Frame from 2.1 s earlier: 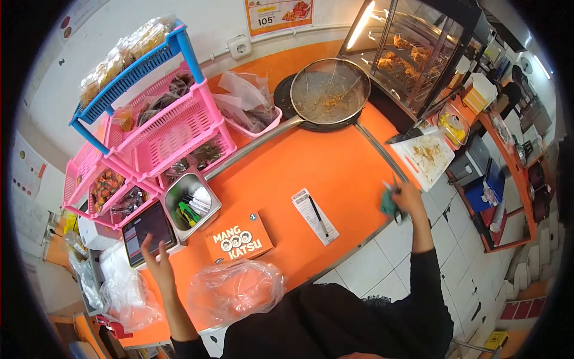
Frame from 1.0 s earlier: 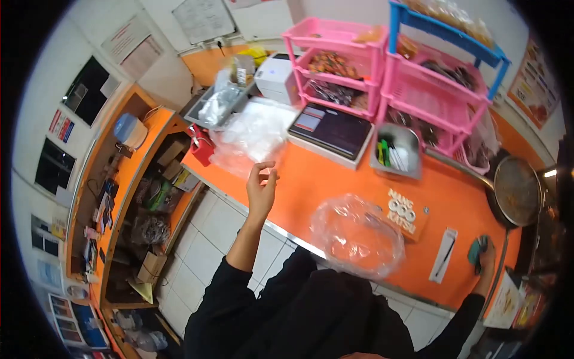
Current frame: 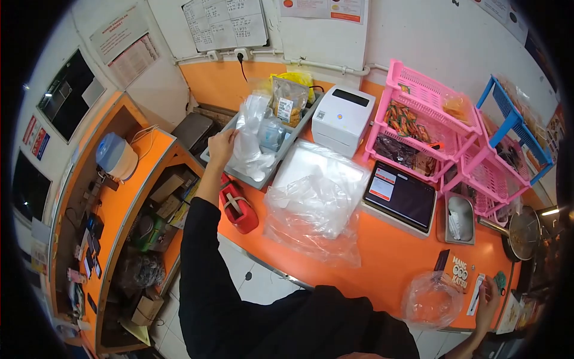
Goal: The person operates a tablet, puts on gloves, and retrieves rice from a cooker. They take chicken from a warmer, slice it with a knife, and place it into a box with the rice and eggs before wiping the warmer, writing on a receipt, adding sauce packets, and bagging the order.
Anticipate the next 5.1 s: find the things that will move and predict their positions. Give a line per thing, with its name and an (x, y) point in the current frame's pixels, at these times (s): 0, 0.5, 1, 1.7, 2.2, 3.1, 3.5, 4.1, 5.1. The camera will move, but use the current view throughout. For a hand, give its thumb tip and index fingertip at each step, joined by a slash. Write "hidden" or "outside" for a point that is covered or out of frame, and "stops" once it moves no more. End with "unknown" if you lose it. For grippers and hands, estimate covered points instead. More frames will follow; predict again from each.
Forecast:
bundle of clear plastic bags: (250, 130) (236, 126) (272, 152) (293, 164) (295, 149) (318, 155) (265, 144) (266, 135) (258, 162)
single flat clear plastic bag: hidden hidden hidden hidden (349, 168) (383, 165) (405, 174) (459, 297) hidden
orange Mang Katsu box: (456, 271) (456, 271) (456, 271) (456, 271) (456, 271) (456, 271) (456, 271) (456, 271) (467, 274)
left hand: (238, 131)/(234, 132) (216, 112)/(212, 113) (224, 140)/(227, 134) (277, 169)/(272, 156) (265, 160)/(262, 149) (302, 185)/(300, 152) (245, 148)/(249, 138) (266, 153)/(263, 139) (412, 303)/(401, 294)
right hand: (482, 286)/(487, 276) (467, 250)/(471, 237) (319, 155)/(310, 146) (336, 170)/(339, 164) (376, 164)/(381, 148) (428, 129)/(429, 118) (466, 176)/(467, 166) (452, 312)/(454, 304) (461, 286)/(472, 256)

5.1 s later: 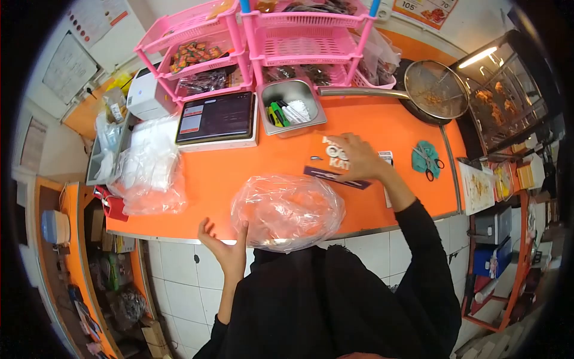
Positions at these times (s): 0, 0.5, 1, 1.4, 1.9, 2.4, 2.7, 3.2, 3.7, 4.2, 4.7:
open clear plastic carrier bag: (287, 212) (293, 227) (292, 208) (319, 204) (295, 209) (268, 222) (260, 222) (240, 220) (231, 234) (275, 194) (307, 168)
orange Mang Katsu box: (339, 160) (267, 201) (297, 209) (270, 202) (270, 202) (270, 202) (270, 202) (270, 202) (270, 202) (274, 203) (303, 182)
white paper receipt: (387, 175) (387, 175) (387, 175) (387, 175) (387, 175) (389, 165) (378, 147) (252, 199) (251, 203) (271, 205) (291, 179)
black pen: (392, 179) (392, 179) (392, 179) (392, 179) (392, 179) (398, 164) stops
left hand: (243, 221)/(215, 215) (233, 222)/(241, 226) (215, 215)/(221, 183) (179, 169)/(200, 148) (157, 187)/(161, 168) (181, 183)/(170, 161) (177, 179)/(169, 160) (172, 170)/(171, 169) (189, 209)/(176, 173) (267, 219)/(251, 187) (276, 189)/(274, 177)
right hand: (338, 176)/(328, 135) (288, 230)/(269, 174) (301, 217)/(285, 192) (367, 214)/(356, 211) (393, 206)/(392, 195) (384, 187)/(382, 177) (379, 153)/(381, 150) (283, 205)/(278, 201) (273, 216)/(243, 198) (288, 207)/(275, 200) (307, 181)/(302, 172)

